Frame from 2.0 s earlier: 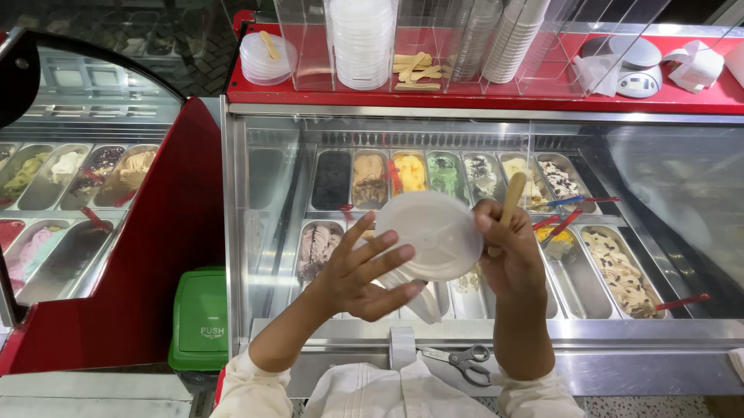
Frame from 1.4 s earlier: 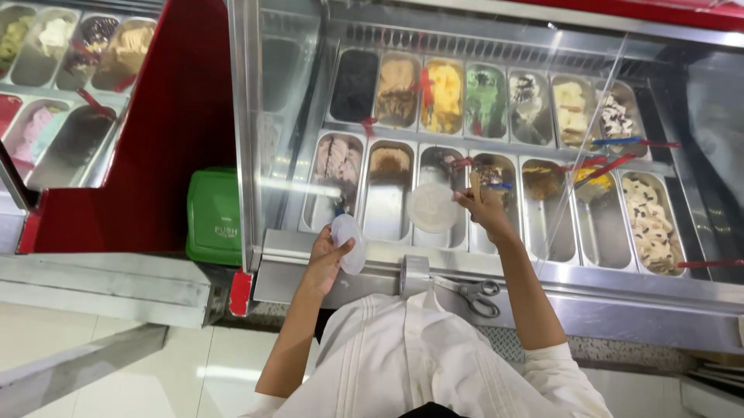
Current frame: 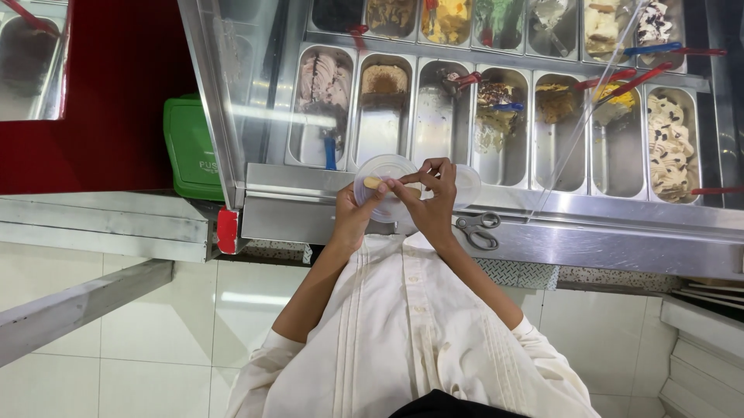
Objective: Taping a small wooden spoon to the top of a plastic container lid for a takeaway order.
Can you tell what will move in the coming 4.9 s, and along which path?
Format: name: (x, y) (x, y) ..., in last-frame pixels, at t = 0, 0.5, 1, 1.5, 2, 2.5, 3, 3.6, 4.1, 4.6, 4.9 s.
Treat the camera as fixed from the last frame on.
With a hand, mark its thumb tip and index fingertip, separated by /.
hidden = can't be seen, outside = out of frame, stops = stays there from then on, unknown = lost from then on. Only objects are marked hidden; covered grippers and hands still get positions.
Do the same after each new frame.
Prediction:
clear round plastic lid: (385, 187) (376, 186) (381, 181) (361, 201) (373, 196) (390, 203) stops
small flat wooden spoon: (386, 186) (379, 187) (377, 185) (360, 209) (368, 212) hidden hidden hidden hidden (370, 222) (370, 222)
gray-handled scissors: (468, 228) (468, 228) (468, 228) (468, 228) (468, 228) (468, 228) (468, 228) (468, 228) (459, 229) (469, 240) (472, 245)
left hand: (383, 186)/(388, 181) (363, 181)/(377, 184) (371, 188)/(379, 183) (359, 210)/(355, 205) (372, 204)/(354, 179) (397, 202)/(394, 198) (393, 199)/(393, 198) (393, 201)/(392, 198) (396, 194)/(394, 192) (409, 223)/(398, 195) (406, 231)/(398, 194)
right hand: (391, 185)/(400, 178) (387, 194)/(390, 180) (390, 190)/(392, 181) (467, 157)/(459, 152) (465, 208)/(462, 203) (418, 237)/(416, 231) (411, 228)/(415, 233) (411, 228)/(414, 239) (459, 223)/(459, 216) (484, 253)/(490, 226) (489, 258)/(484, 235)

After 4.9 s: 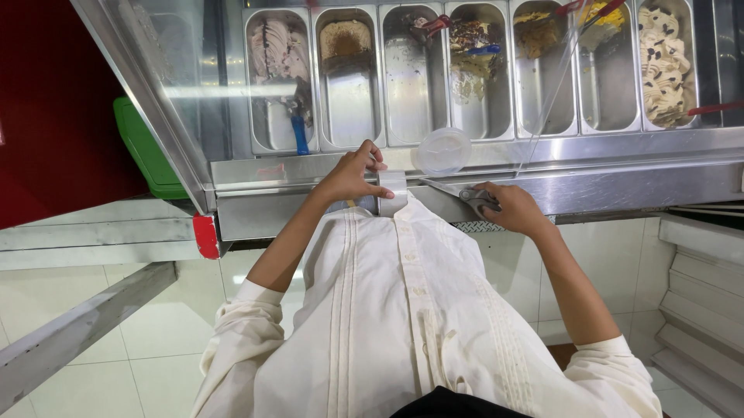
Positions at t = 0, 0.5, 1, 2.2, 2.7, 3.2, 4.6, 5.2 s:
gray-handled scissors: (466, 196) (454, 177) (432, 171) (426, 166) (427, 163) (428, 163) (476, 202) (476, 202)
left hand: (392, 200)/(378, 160) (392, 199)/(377, 158) (390, 198)/(379, 159) (388, 196)/(377, 158) (387, 168)/(377, 159) (377, 156)/(376, 154) (363, 182)/(377, 182) (324, 177)/(309, 155)
right hand: (483, 212)/(476, 188) (457, 199)/(449, 170) (441, 187)/(429, 163) (442, 175)/(426, 157) (437, 179)/(430, 156) (437, 183)/(430, 155) (455, 176)/(455, 163) (440, 155)/(449, 157)

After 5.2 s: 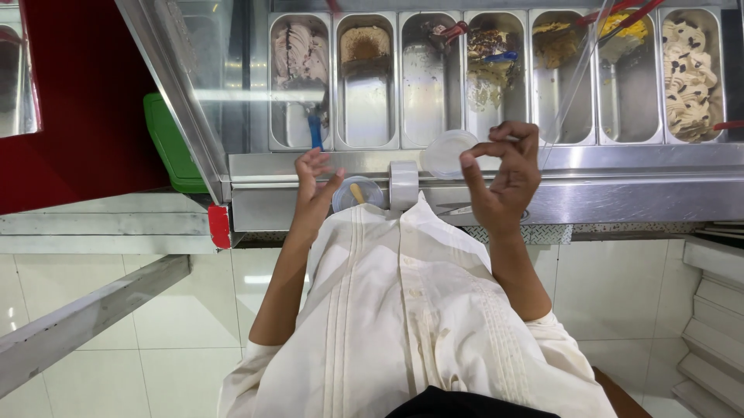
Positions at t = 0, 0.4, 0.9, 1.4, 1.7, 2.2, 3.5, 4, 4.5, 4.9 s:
clear round plastic lid: (358, 197) (357, 192) (341, 161) (378, 160) (396, 168) (399, 166) (405, 161) (404, 162) (393, 154) (403, 158)
small flat wooden spoon: (359, 196) (359, 191) (344, 165) (374, 166) (389, 170) (392, 167) (402, 164) (399, 165) (388, 157) (400, 163)
left hand: (343, 175)/(329, 155) (371, 197)/(341, 180) (340, 153)/(322, 148) (361, 152)/(352, 141) (336, 162)/(370, 150) (389, 169)/(386, 149) (395, 160)/(397, 139) (392, 162)/(393, 141) (385, 154)/(386, 134) (392, 157)/(393, 135)
right hand: (460, 155)/(469, 157) (462, 152)/(471, 135) (440, 160)/(465, 108) (400, 164)/(439, 96) (417, 161)/(464, 99) (420, 161)/(477, 101) (418, 166)/(427, 153) (414, 164)/(428, 151) (396, 151)/(420, 138) (415, 162)/(453, 115)

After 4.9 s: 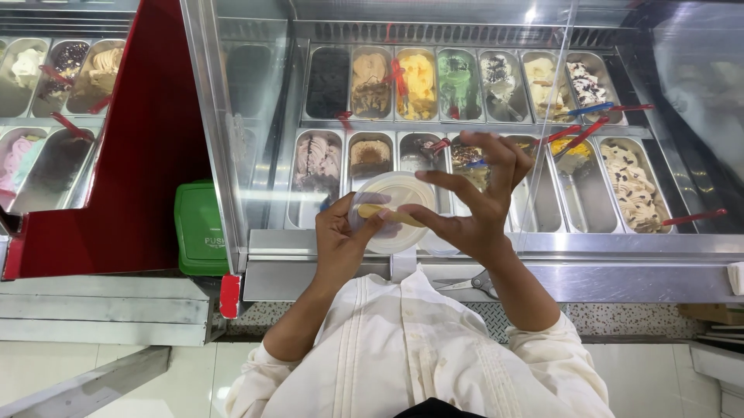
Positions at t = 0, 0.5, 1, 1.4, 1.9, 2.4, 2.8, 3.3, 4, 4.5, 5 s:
clear round plastic lid: (393, 212) (394, 210) (392, 210) (400, 207) (405, 213) (423, 226) (418, 209) (416, 213) (413, 209) (420, 219) (417, 205)
small flat wooden spoon: (391, 215) (392, 212) (392, 213) (402, 213) (406, 217) (417, 233) (420, 214) (419, 218) (415, 212) (424, 225) (420, 208)
left hand: (385, 213)/(385, 198) (385, 211)/(386, 196) (384, 210)/(383, 195) (391, 214)/(390, 200) (394, 216)/(394, 205) (415, 231)/(411, 214) (410, 224)/(409, 205) (410, 223)/(410, 207) (408, 223)/(405, 206) (409, 230)/(412, 220) (403, 215)/(408, 205)
right hand: (401, 209)/(426, 177) (423, 247)/(407, 197) (426, 249)/(409, 191) (401, 212)/(430, 154) (404, 220)/(453, 161) (434, 227)/(455, 164) (430, 208)/(447, 176) (422, 225)/(458, 170) (415, 223)/(465, 175) (432, 222)/(468, 170) (445, 211)/(472, 164)

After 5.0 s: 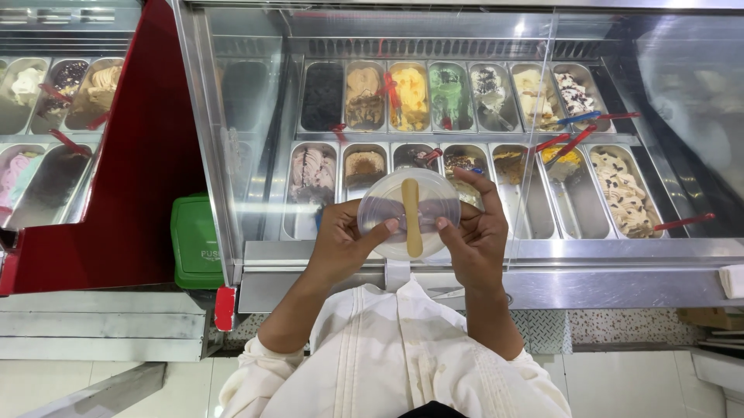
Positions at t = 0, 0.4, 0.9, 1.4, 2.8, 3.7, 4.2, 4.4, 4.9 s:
clear round plastic lid: (409, 214) outside outside outside outside outside outside outside hidden
clear round plastic lid: hidden (425, 252) (425, 252) (425, 252) (442, 220) (336, 236) (322, 231) (316, 220) (357, 230)
small flat wooden spoon: (413, 217) outside outside outside outside outside outside outside hidden
left hand: (396, 225)/(401, 214) outside outside outside (439, 95)/(438, 67) (346, 241)/(347, 236) (329, 238)/(335, 231) (321, 228)/(332, 217) (358, 242)/(365, 230)
right hand: (437, 219)/(462, 173) (522, 195)/(543, 154) (556, 247)/(576, 239) (557, 246)/(578, 242) (426, 237)/(460, 199) outside outside outside (361, 234)/(360, 223)

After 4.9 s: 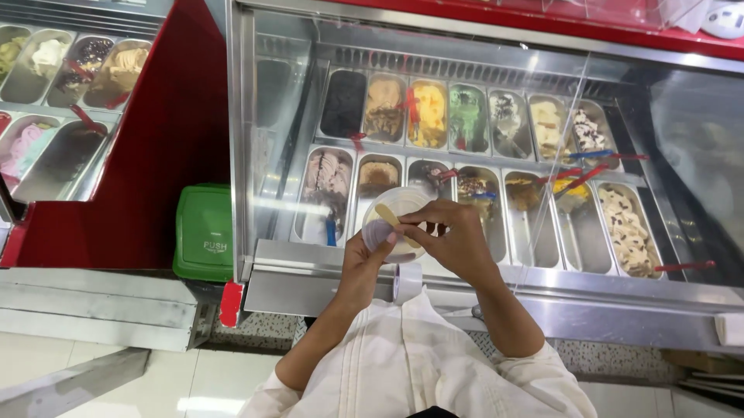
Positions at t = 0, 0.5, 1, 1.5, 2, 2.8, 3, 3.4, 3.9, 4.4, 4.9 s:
clear round plastic lid: (398, 224) (378, 246) (378, 250) (365, 250) (363, 277) stops
small flat wooden spoon: (396, 225) (403, 215) (387, 214) (357, 210) (359, 255) (391, 256) stops
left hand: (393, 236)/(399, 225) (367, 248)/(379, 243) (372, 253)/(379, 248) (358, 246)/(363, 244) (366, 276)/(356, 262) (400, 273)/(387, 250) (407, 303)/(402, 257) (417, 289)/(412, 265) (407, 273)/(402, 272) (391, 268)/(397, 263) (396, 270)/(401, 266)
right hand: (401, 229)/(402, 218) (407, 233)/(407, 227) (387, 257)/(394, 244) (369, 252)/(394, 218) (434, 262)/(445, 253) (418, 278)/(416, 280) (419, 293)/(417, 295) (421, 310)/(423, 309) (419, 305)/(420, 303) (409, 297)/(413, 295) (416, 303)/(417, 303)

